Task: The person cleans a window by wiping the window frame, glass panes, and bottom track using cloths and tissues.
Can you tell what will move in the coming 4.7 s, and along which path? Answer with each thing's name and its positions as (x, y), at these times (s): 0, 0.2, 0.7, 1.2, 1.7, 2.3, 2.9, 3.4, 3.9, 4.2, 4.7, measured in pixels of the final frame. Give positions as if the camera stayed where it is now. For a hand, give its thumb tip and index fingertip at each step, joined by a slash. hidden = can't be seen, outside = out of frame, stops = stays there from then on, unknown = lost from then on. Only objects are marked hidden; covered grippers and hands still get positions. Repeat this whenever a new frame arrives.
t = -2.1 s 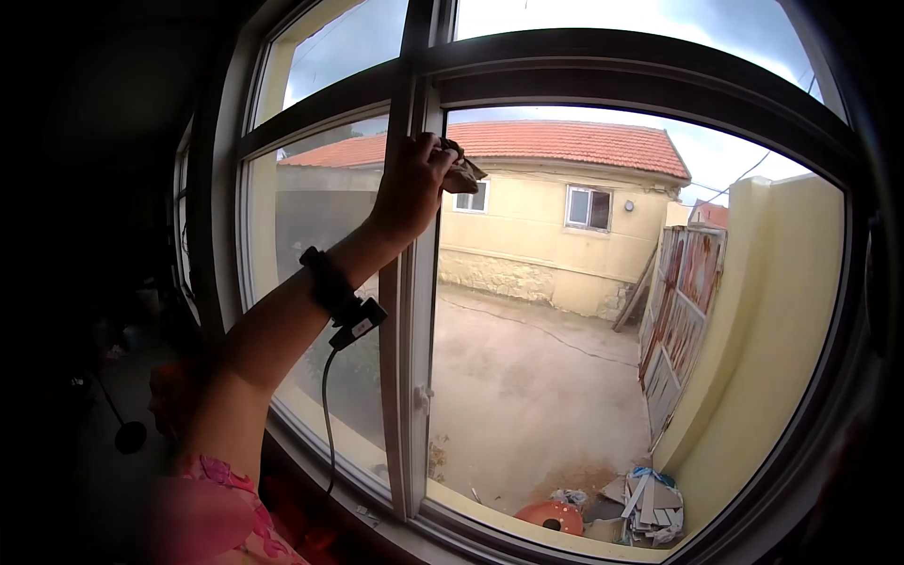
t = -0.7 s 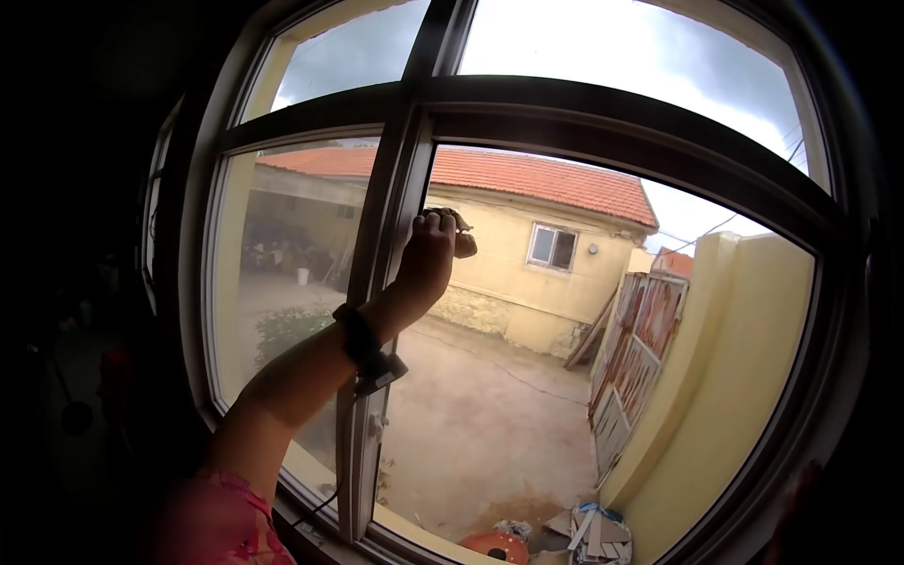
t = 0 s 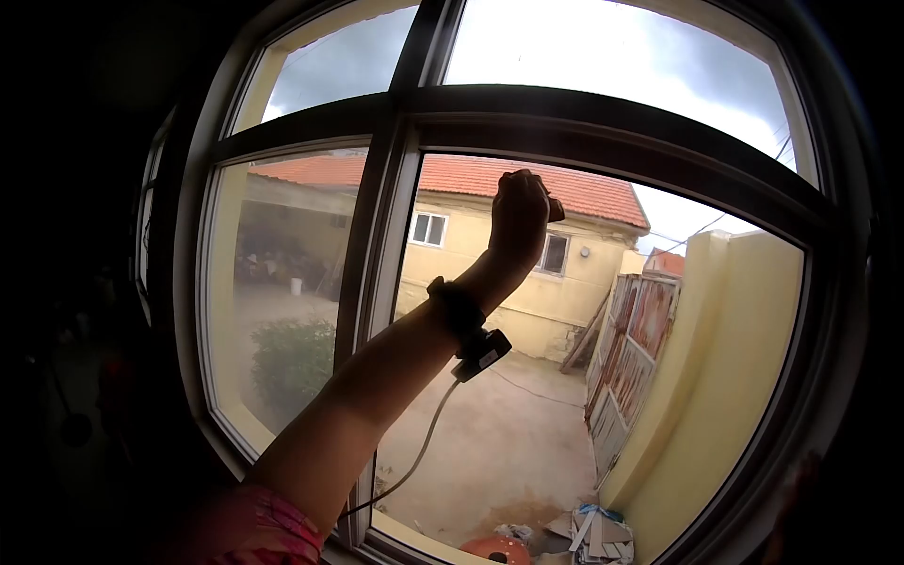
gray-brown cleaning cloth: (541, 199) (621, 230) (505, 180) (608, 210) (447, 241) (427, 369) (444, 326) (436, 385) (458, 481) (503, 396) (482, 272)
left hand: (541, 195)/(539, 193) (617, 228)/(619, 217) (508, 165)/(509, 173) (594, 207)/(595, 190) (445, 259)/(445, 247) (414, 381)/(424, 363) (431, 346)/(442, 323) (430, 397)/(440, 378) (454, 479)/(465, 471) (488, 415)/(501, 397) (474, 289)/(487, 262)

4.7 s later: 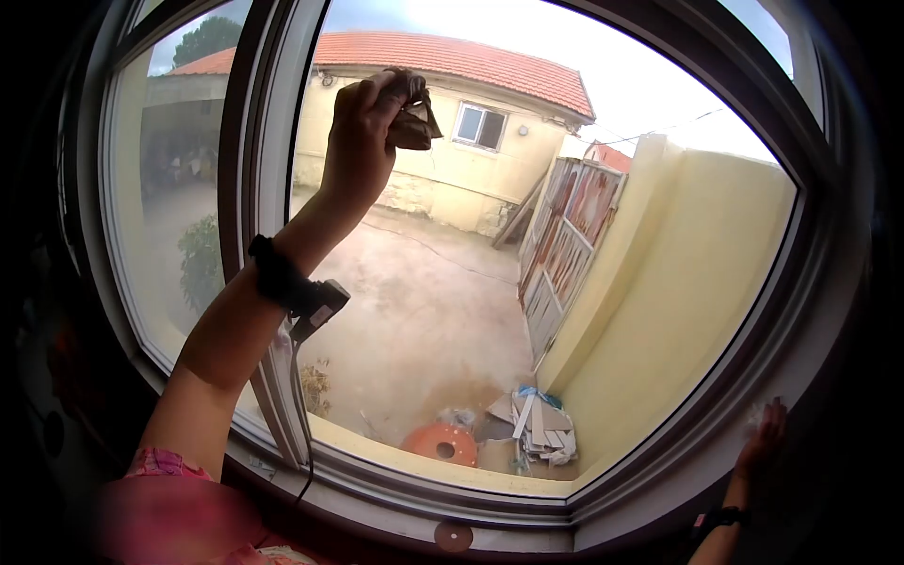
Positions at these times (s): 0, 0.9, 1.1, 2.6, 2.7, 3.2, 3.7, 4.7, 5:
gray-brown cleaning cloth: (408, 110) (540, 276) (492, 203) outside outside (672, 158) (565, 370) (547, 402) (678, 223)
left hand: (397, 134)/(415, 97) (527, 262)/(549, 246) (480, 227)/(496, 192) (373, 0)/outside outside (675, 163)/(683, 142) (546, 385)/(576, 371) (540, 402)/(565, 396) (668, 235)/(687, 222)

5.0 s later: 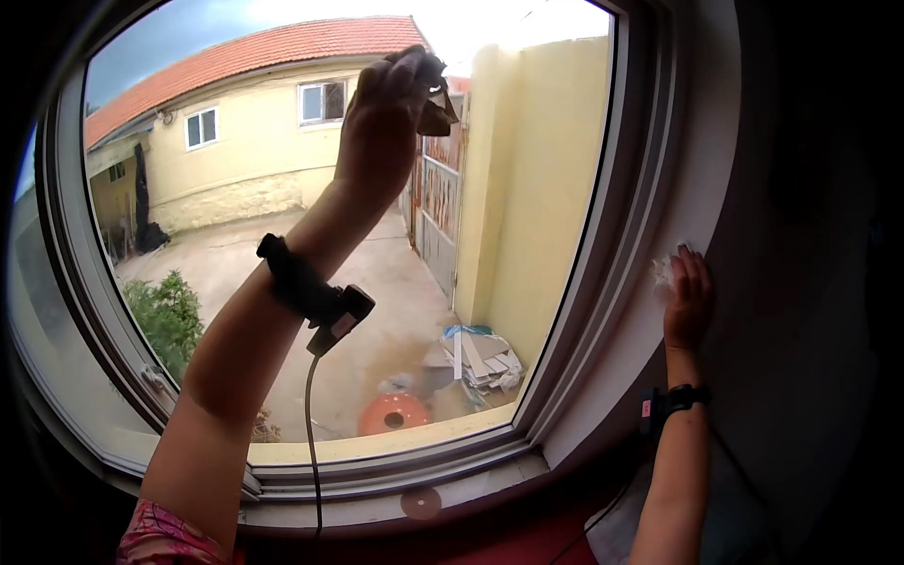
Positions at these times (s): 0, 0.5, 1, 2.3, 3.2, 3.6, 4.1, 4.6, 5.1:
gray-brown cleaning cloth: (429, 96) (454, 264) (449, 361) (543, 215) (540, 339) (527, 380) (564, 322) (527, 401) (525, 354)
left hand: (423, 115)/(441, 90) (438, 283)/(459, 256) (442, 363)/(457, 350) (537, 235)/(547, 215) (534, 361)/(544, 343) (524, 402)/(534, 389) (559, 343)/(567, 320) (522, 418)/(536, 399) (519, 377)/(535, 359)

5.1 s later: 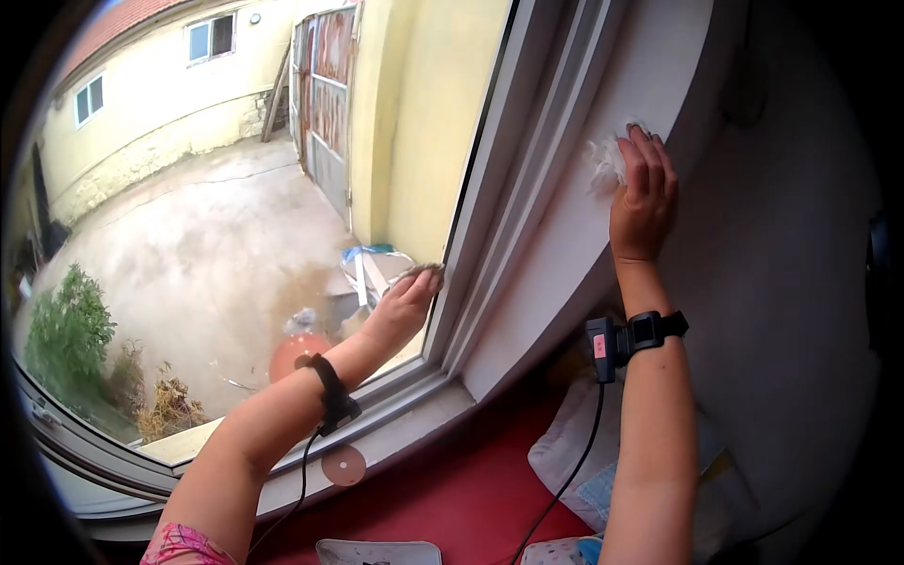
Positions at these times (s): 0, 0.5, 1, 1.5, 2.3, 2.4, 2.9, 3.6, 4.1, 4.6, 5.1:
gray-brown cleaning cloth: (421, 275) (432, 193) (351, 368) (146, 445) (170, 476) (167, 474) (155, 474) (135, 403) (67, 361) (97, 408) (79, 453)
white tissue: (607, 161) (608, 160) (609, 161) (609, 170) (197, 494) (178, 507) (171, 527) hidden hidden (158, 529) (102, 513)
left hand: (417, 306)/(434, 280) (424, 243)/(442, 213) (346, 388)/(361, 367) (142, 451)/(149, 428) (150, 487)/(149, 445) (158, 481)/(163, 448) (151, 488)/(179, 496) unknown
right hand: (626, 160)/(621, 142) (630, 160)/(623, 141) (627, 161)/(621, 143) (629, 169)/(623, 144) (190, 488)/(177, 461) (174, 488)/(158, 454) (159, 491)/(150, 468) (135, 406)/(132, 392) (70, 387)/(59, 350) (94, 437)/(81, 403) (90, 476)/(87, 446)

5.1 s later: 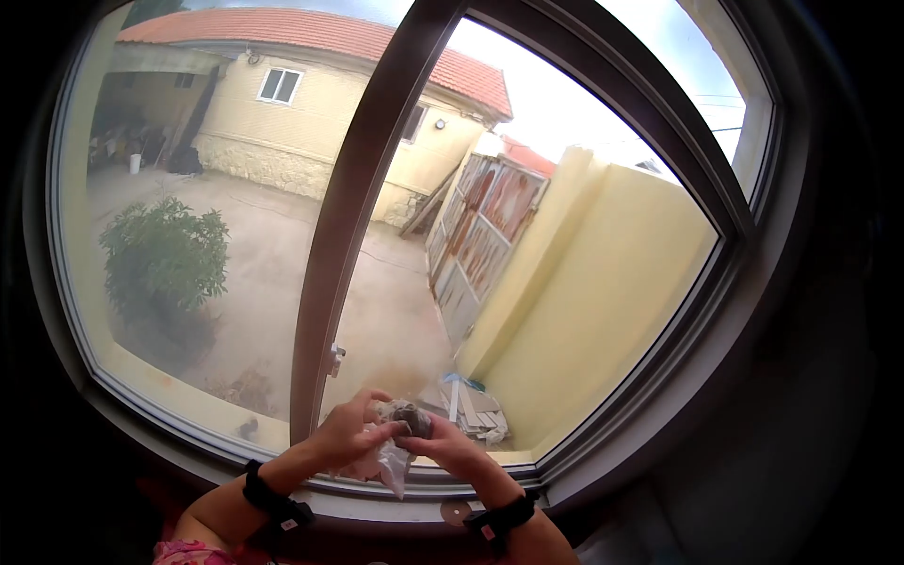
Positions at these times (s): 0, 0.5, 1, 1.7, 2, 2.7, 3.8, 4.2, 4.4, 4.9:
gray-brown cleaning cloth: (407, 418) (651, 189) (539, 74) (454, 87) (359, 337) (370, 351) (359, 332) (367, 208) (334, 269) (339, 200)
white tissue: (391, 465) (343, 415) (349, 401) (349, 398) (349, 402) (351, 402) (336, 411) (321, 432) (258, 453) (190, 447)
left hand: (390, 429)/(384, 401) (342, 394)/(344, 371) (343, 390)/(342, 376) (344, 390)/(344, 377) (341, 392)/(338, 378) (339, 404)/(326, 375) (328, 400)/(316, 372) (323, 428)/(317, 393) (255, 439)/(248, 412) (169, 424)/(159, 403)
right hand: (402, 437)/(396, 416) (655, 183)/(676, 180) (535, 90)/(535, 73) (433, 123)/(426, 101) (360, 348)/(353, 330) (369, 378)/(361, 360) (360, 363)/(347, 342) (393, 229)/(383, 196) (340, 312)/(325, 279) (357, 234)/(342, 197)

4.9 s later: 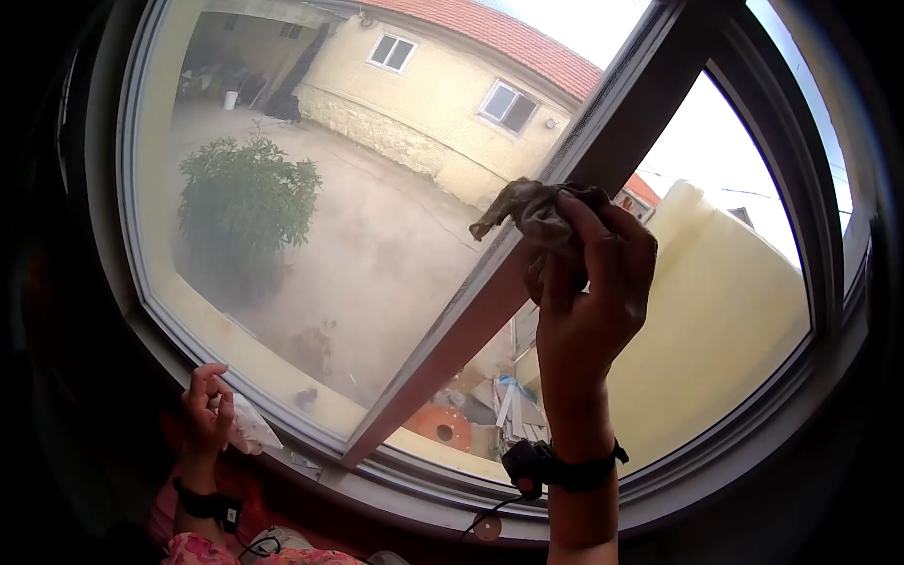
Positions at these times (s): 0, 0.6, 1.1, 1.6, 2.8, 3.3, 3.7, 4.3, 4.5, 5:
gray-brown cleaning cloth: (542, 216) (519, 250) (623, 133) (527, 269) (649, 100) (739, 89) (798, 246) (695, 146) (530, 329) (740, 180)
white tissue: (249, 425) (248, 430) (252, 425) (247, 427) hidden (400, 425) (400, 416) (412, 433) (415, 434) (422, 432)
left hand: (229, 395)/(221, 369) (225, 395)/(221, 372) (231, 390)/(227, 367) (225, 388)/(223, 367) (248, 375)/(250, 357) (420, 389)/(422, 375) (413, 371)/(412, 365) (418, 387)/(425, 373) (422, 391)/(429, 378) (414, 386)/(429, 377)
right hand: (550, 261)/(555, 217) (518, 288)/(509, 255) (623, 164)/(634, 124) (534, 282)/(529, 249) (625, 121)/(641, 86) (748, 105)/(744, 83) (811, 237)/(801, 230) (695, 165)/(706, 148) (530, 348)/(530, 330) (731, 192)/(733, 186)

